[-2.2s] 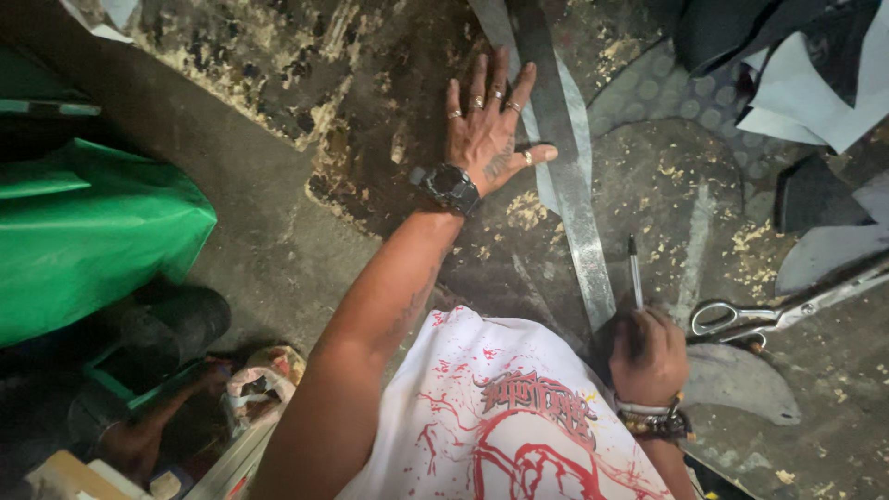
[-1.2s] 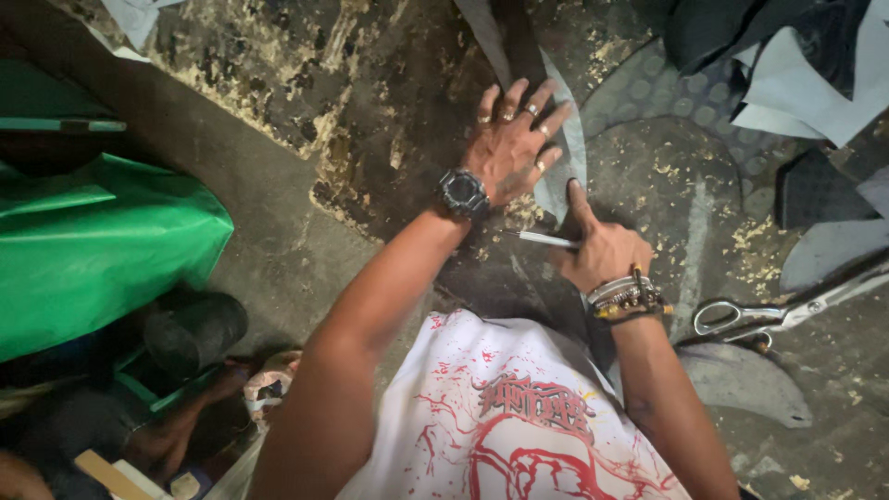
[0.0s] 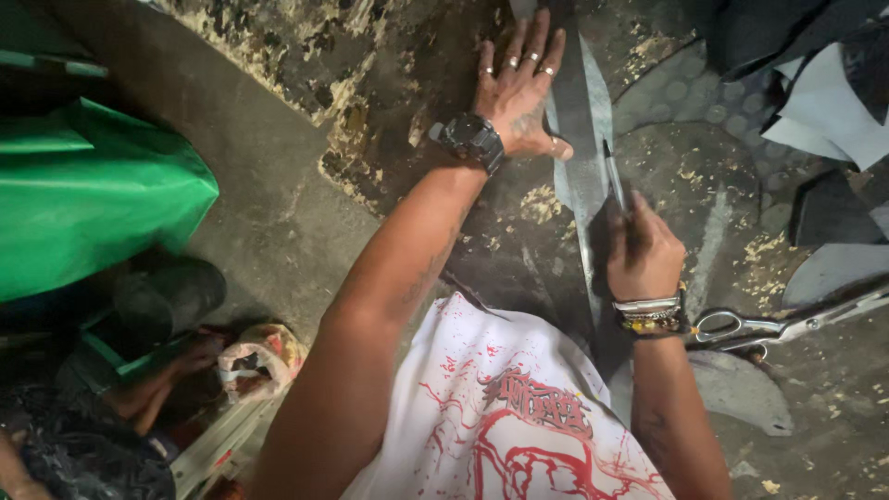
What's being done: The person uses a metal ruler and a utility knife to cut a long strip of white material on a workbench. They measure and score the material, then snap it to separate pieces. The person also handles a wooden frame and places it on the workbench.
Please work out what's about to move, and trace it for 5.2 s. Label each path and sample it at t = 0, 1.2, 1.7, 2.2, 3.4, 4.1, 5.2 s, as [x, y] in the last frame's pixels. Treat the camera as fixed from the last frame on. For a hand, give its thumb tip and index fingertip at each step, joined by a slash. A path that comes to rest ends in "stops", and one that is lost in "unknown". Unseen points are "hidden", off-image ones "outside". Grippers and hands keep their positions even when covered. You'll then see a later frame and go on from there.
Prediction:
long metal ruler: [594, 229] [603, 252] [594, 227] [584, 203] [593, 238] [585, 228] [581, 208]
pen-like marking tool: [614, 181] [654, 256] [567, 202] [549, 155] [576, 259] [638, 297] [628, 257]
long white strip of material: [590, 97] [596, 98] [591, 108] [585, 118] [595, 120] [561, 85] hidden
left hand: [560, 158]/[558, 27] [565, 132]/[561, 33] unknown
right hand: [622, 217]/[631, 194] [659, 282]/[663, 261] [570, 255]/[572, 222] [544, 200]/[550, 175] [567, 300]/[571, 272] [621, 293]/[633, 288] [578, 275]/[611, 252]

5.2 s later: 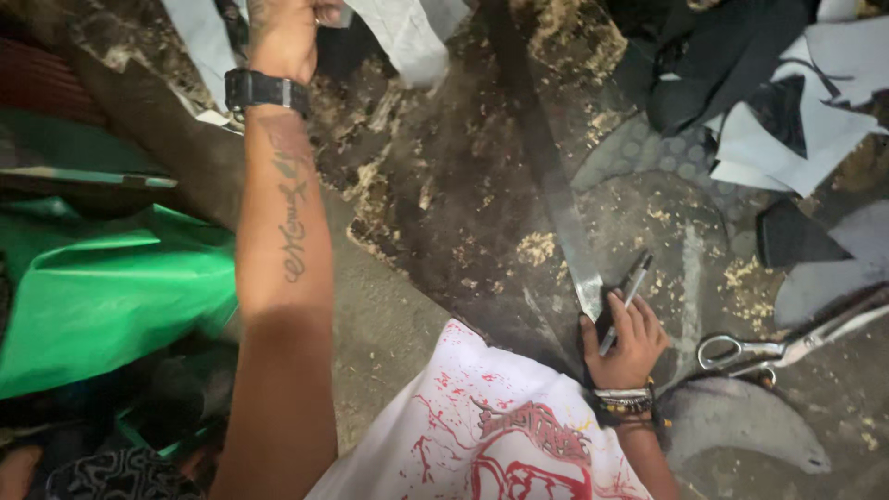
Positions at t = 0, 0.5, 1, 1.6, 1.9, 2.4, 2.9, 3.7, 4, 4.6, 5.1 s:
long metal ruler: [578, 257] [576, 265] [572, 272] [572, 282] [572, 280] [575, 272] [588, 276] [597, 280] [604, 277] [617, 302] [608, 308]
pen-like marking tool: [628, 297] [619, 299] [620, 299] [619, 303] [621, 298] [626, 295] [643, 310] [667, 315] [657, 320] [672, 346] [669, 351]
white scrap with a rounded edge: hidden hidden hidden [711, 83] [614, 78] [457, 69] [435, 184] [487, 195] [488, 184] [497, 175] [521, 176]
right hand: [584, 319]/[611, 294] [584, 317]/[607, 294] [586, 318]/[605, 295] [586, 320]/[603, 298] [587, 318]/[606, 296] [593, 313]/[612, 290] [603, 326]/[626, 303] [600, 342]/[636, 315] [607, 335]/[634, 308] [619, 356]/[649, 334] [619, 362]/[647, 338]

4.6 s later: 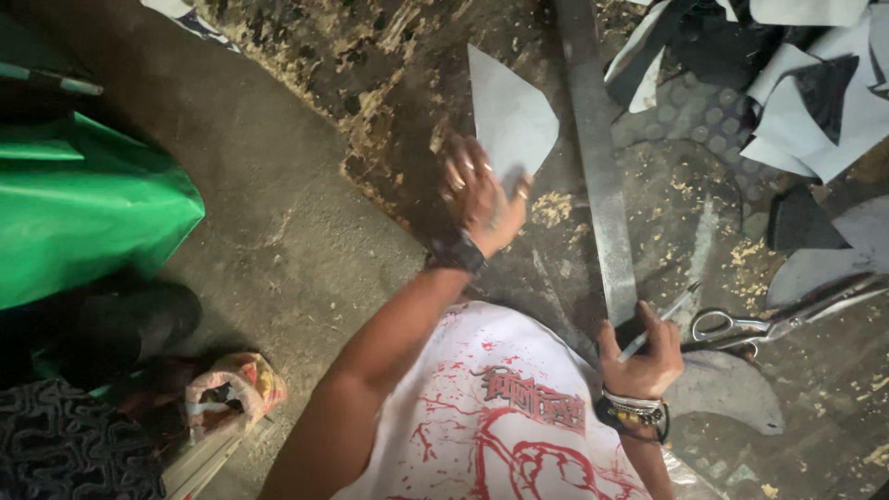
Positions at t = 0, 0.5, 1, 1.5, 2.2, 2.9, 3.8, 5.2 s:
long metal ruler: [615, 271] [604, 276] [608, 277] [606, 279] [605, 277] [599, 266] [598, 268] [577, 272]
pen-like marking tool: [663, 317] [657, 322] [656, 325] [650, 329] [651, 332] [600, 171] hidden [629, 290]
white scrap with a rounded edge: [511, 125] [539, 129] [545, 129] [546, 129] [545, 128] [547, 123] [547, 126] outside
left hand: [531, 169]/[468, 131] [537, 177]/[516, 119] [529, 174]/[526, 127] [528, 178]/[520, 137] [529, 180]/[521, 139] [531, 179]/[522, 137] [530, 184]/[522, 144] [622, 11]/[619, 22]
right hand: [609, 323]/[643, 304] [607, 328]/[637, 308] [618, 330]/[635, 317] [620, 329]/[631, 321] [623, 330]/[634, 322] [614, 186]/[610, 171] [633, 229]/[627, 229] [591, 308]/[610, 293]

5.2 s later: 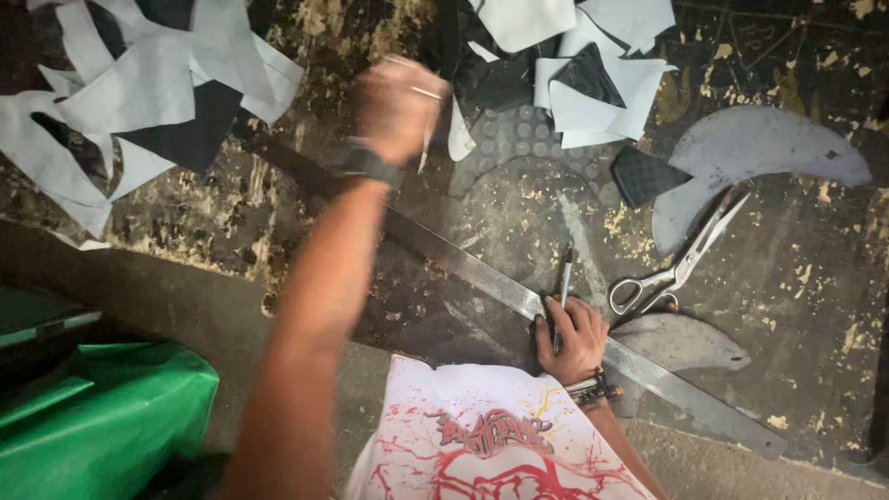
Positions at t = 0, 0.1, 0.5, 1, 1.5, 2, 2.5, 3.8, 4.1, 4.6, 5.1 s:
long metal ruler: [514, 294] [515, 297] [517, 301] [511, 285] [519, 279] [560, 268] [560, 287] [525, 312] [524, 315] stops
pen-like marking tool: [564, 289] [564, 290] [561, 292] [562, 284] [585, 270] [639, 289] [634, 308] [594, 314] [593, 316] [589, 320] [589, 324]
white triangular scrap with a thin tail: [581, 106] [581, 106] [567, 88] [373, 124] [364, 226] [385, 195] [417, 212] [428, 208] stops
left hand: [427, 87]/[431, 95] [522, 114]/[512, 123] [583, 102]/[570, 106] [358, 123]/[333, 103] [376, 258]/[364, 247] [401, 230]/[365, 198] [430, 260]/[409, 240] [444, 260]/[411, 220] stops
right hand: [542, 320]/[549, 299] [543, 319]/[549, 300] [542, 321]/[547, 301] [539, 324]/[550, 296] [548, 315]/[558, 282] [589, 317]/[609, 297] [586, 339]/[608, 314] [577, 368]/[581, 340] [572, 372]/[579, 345] [568, 374]/[575, 351] [569, 376]/[576, 354]

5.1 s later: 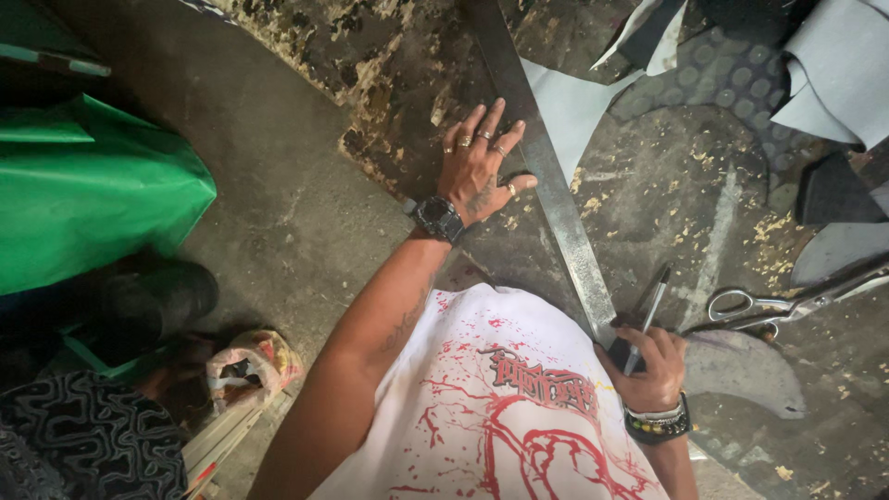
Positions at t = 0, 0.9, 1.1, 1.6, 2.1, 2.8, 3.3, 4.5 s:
long metal ruler: [583, 275] [577, 263] [573, 258] [582, 273] [561, 281] [565, 279] [563, 277] [556, 270]
pen-like marking tool: [650, 310] [564, 147] [545, 103] [597, 213] [649, 269] [607, 253] [602, 248] outside
white triangular scrap with a thin tail: [565, 111] [566, 112] [564, 104] [565, 115] [553, 119] outside hidden hidden
left hand: [531, 182]/[521, 124] [533, 188]/[519, 126] [533, 188]/[518, 126] [530, 187]/[519, 125] [530, 142]/[533, 97] outside unknown
right hand: [599, 347]/[621, 331] [589, 190]/[574, 158] [568, 140]/[552, 113] [615, 231]/[603, 209] [612, 319]/[622, 287] [580, 296]/[595, 280] [577, 291]/[590, 277] [886, 468]/outside

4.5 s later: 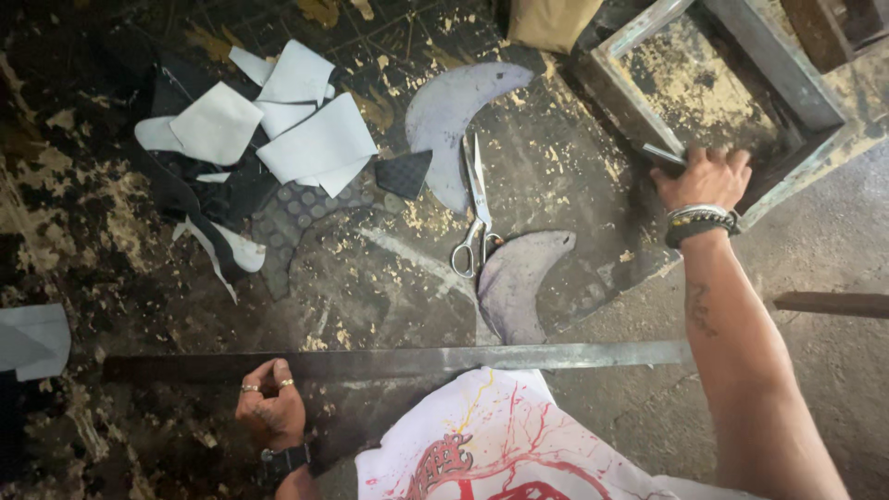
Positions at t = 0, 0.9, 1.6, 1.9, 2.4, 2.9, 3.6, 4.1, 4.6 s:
pen-like marking tool: [667, 157] [855, 316] outside outside outside outside hidden hidden [709, 52]
rectangular wooden frame: [715, 97] outside [752, 71] [681, 105] [673, 100] [649, 39] [632, 149] [596, 163] [491, 93]
left hand: [280, 363]/[274, 364] [292, 311]/[278, 298] [498, 280]/[495, 161] [479, 289]/[463, 148] [460, 299]/[430, 150] [427, 269]/[401, 159] [437, 282]/[413, 245] [420, 276]/[397, 242] [422, 304]/[399, 246]
right hand: [656, 173]/[693, 156] outside [869, 219]/[792, 191] [854, 170]/[758, 174] [860, 171]/[766, 156] [770, 188]/[748, 125] [603, 70]/[608, 24] [577, 83]/[579, 39] [628, 106]/[627, 94]

